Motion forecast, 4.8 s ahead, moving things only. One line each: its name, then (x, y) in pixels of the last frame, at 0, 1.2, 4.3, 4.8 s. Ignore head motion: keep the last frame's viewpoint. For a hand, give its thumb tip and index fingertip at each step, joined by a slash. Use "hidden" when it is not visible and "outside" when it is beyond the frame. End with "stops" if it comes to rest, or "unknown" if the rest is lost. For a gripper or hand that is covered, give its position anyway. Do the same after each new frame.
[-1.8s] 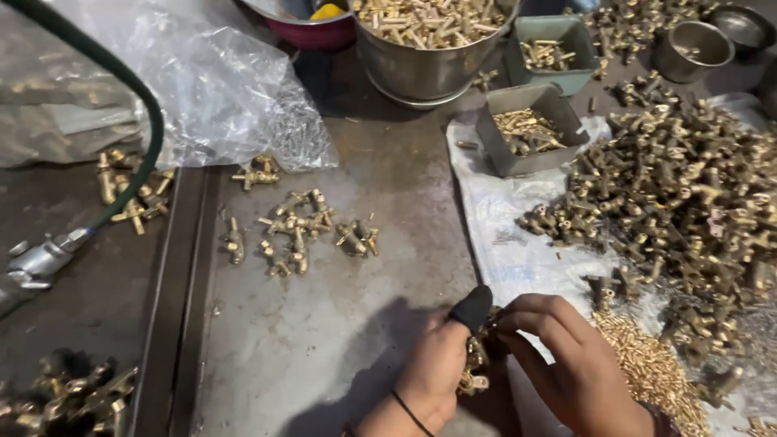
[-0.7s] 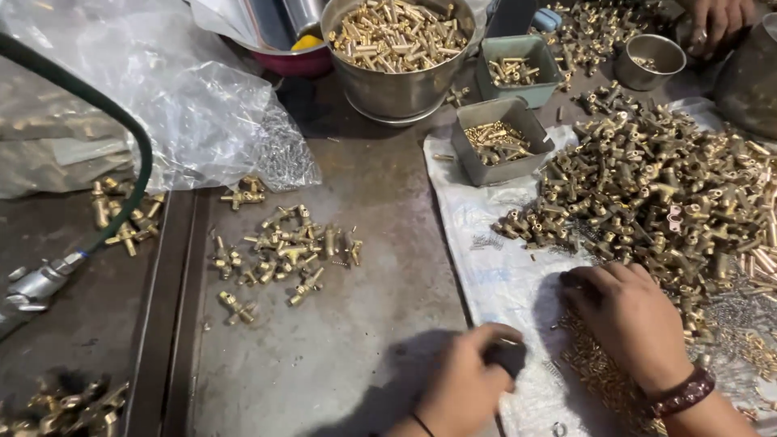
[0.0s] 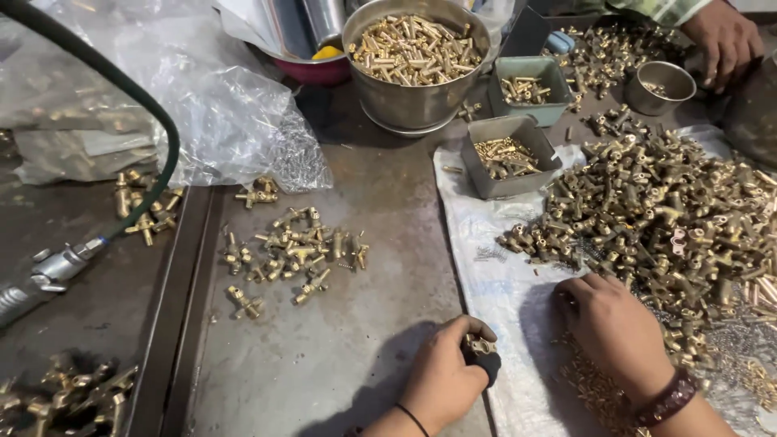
brass valve body: (480, 346) (480, 341) (476, 327) (479, 327)
left hand: (489, 361)/(486, 344) (497, 356)/(498, 346) (488, 338)/(489, 328) (491, 339)/(491, 330)
right hand: (568, 306)/(566, 289) (676, 341)/(676, 331) unknown

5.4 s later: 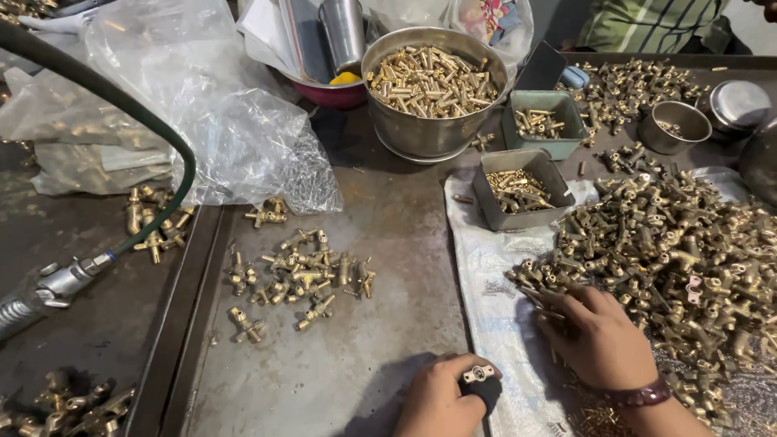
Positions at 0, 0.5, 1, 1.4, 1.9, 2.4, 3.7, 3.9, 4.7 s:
brass valve body: (478, 374) (489, 382) (487, 382) (489, 386) (505, 412) outside (484, 404) (487, 412) (485, 418)
handful of brass rods: (549, 303) (562, 332) stops
left hand: (490, 384)/(491, 372) (499, 397)/(500, 383) (504, 395)/(500, 379) (494, 406)/(503, 388) (514, 433)/(519, 421) (516, 418)/(525, 436) (479, 358)/(494, 400) (483, 362)/(490, 401) (498, 386)/(510, 418)
right hand: (544, 325)/(546, 295) (573, 346)/(583, 328) (570, 344)/(571, 328) (523, 324)/(523, 306) (549, 405)/(534, 395) (535, 432)/(532, 418) (532, 413)/(528, 392) (505, 415)/(503, 395) (650, 385)/(659, 366)

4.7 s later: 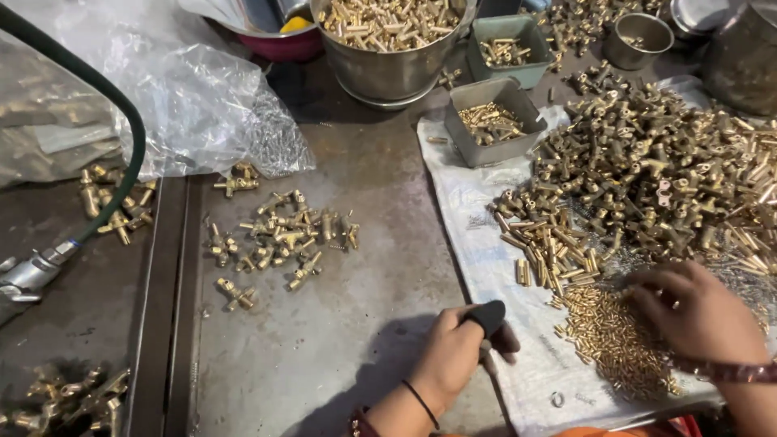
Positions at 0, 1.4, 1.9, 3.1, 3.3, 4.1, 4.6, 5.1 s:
brass valve body: hidden (496, 318) (501, 328) (500, 324) (506, 329) (484, 327) (474, 331) (474, 335)
left hand: (496, 312)/(510, 339) (494, 330)/(489, 309) (509, 341)/(509, 319) (509, 341)/(513, 332) (505, 353)/(517, 334) (491, 300)/(501, 327) (469, 290)/(481, 325) (472, 295)/(483, 325)
right hand: (635, 292)/(642, 274) (631, 287)/(631, 264) (537, 327)/(531, 308) (532, 301)/(522, 289) (530, 312)/(524, 299) (547, 305)/(547, 290) (497, 338)/(490, 315) (492, 340)/(490, 322)

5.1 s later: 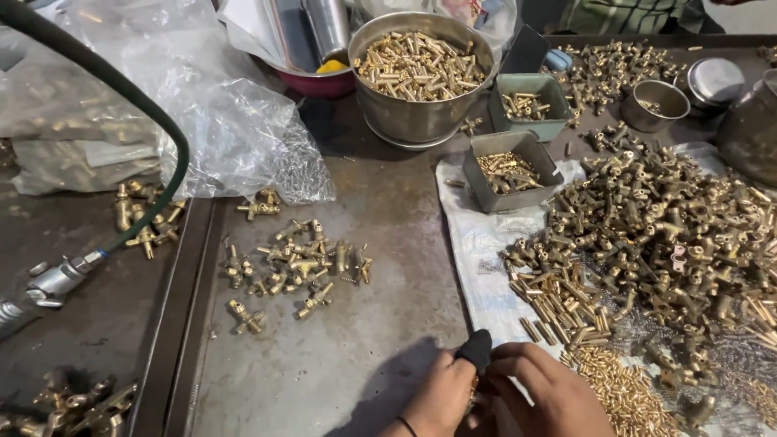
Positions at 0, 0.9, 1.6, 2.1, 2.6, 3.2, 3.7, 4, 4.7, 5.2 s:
brass valve body: hidden hidden (484, 365) (492, 364) (498, 371) (498, 365) (502, 372) stops
left hand: (479, 339)/(488, 371) (504, 355)/(506, 369) (523, 376)/(504, 363) (528, 375)/(502, 365) (523, 387)/(512, 381) (517, 380)/(520, 374) (526, 384)/(518, 386) (529, 383)/(517, 382) (522, 385)/(525, 385) (523, 384)/(514, 376)
right hand: (497, 389)/(496, 370) (673, 285)/(679, 277) (549, 342)/(545, 320) unknown

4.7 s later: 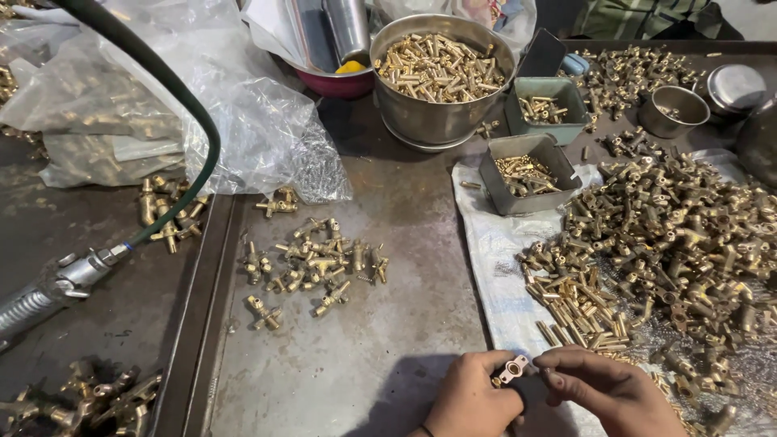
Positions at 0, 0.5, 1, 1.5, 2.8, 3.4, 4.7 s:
brass valve body: (511, 370) (509, 372) (524, 400) (516, 389) (509, 374) (525, 382) (502, 364)
left hand: (533, 385)/(536, 385) (534, 383)/(524, 376) (532, 415)/(538, 387) (536, 397)/(533, 381) (525, 394)/(527, 380) (522, 405)/(531, 392) (506, 337)/(517, 361)
right hand: (559, 377)/(550, 362) (606, 351)/(597, 343) (550, 396)/(548, 385) (541, 392)/(539, 381) (598, 297)/(600, 284) (568, 362)/(552, 348) (587, 392)/(584, 372)

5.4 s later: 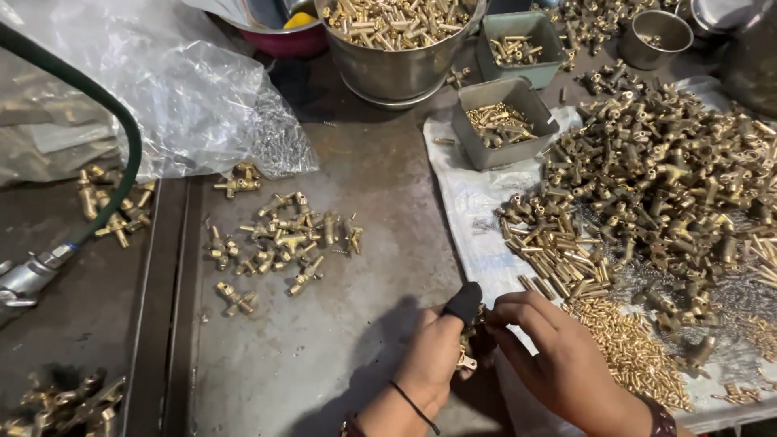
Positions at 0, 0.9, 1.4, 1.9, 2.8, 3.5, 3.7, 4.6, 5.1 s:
brass valve body: (475, 325) (282, 321) stops
brass valve body: hidden hidden (446, 292) (503, 330) (499, 321) (517, 336) (524, 345) (492, 337) (492, 332)
left hand: (470, 293)/(484, 321) (418, 293)/(412, 246) (456, 318)/(459, 285) (513, 345)/(512, 324) (509, 337)/(503, 331) (517, 358)/(521, 341) (526, 367)/(543, 349) (489, 294)/(508, 345) (484, 299)/(496, 327)
right hand: (497, 338)/(496, 318) (680, 308)/(686, 292) (527, 347)/(498, 321) (527, 336)/(528, 321) (544, 310)/(537, 293) (538, 323)/(531, 312) (548, 328)/(533, 320) (560, 315)/(561, 300) (506, 347)/(505, 328)

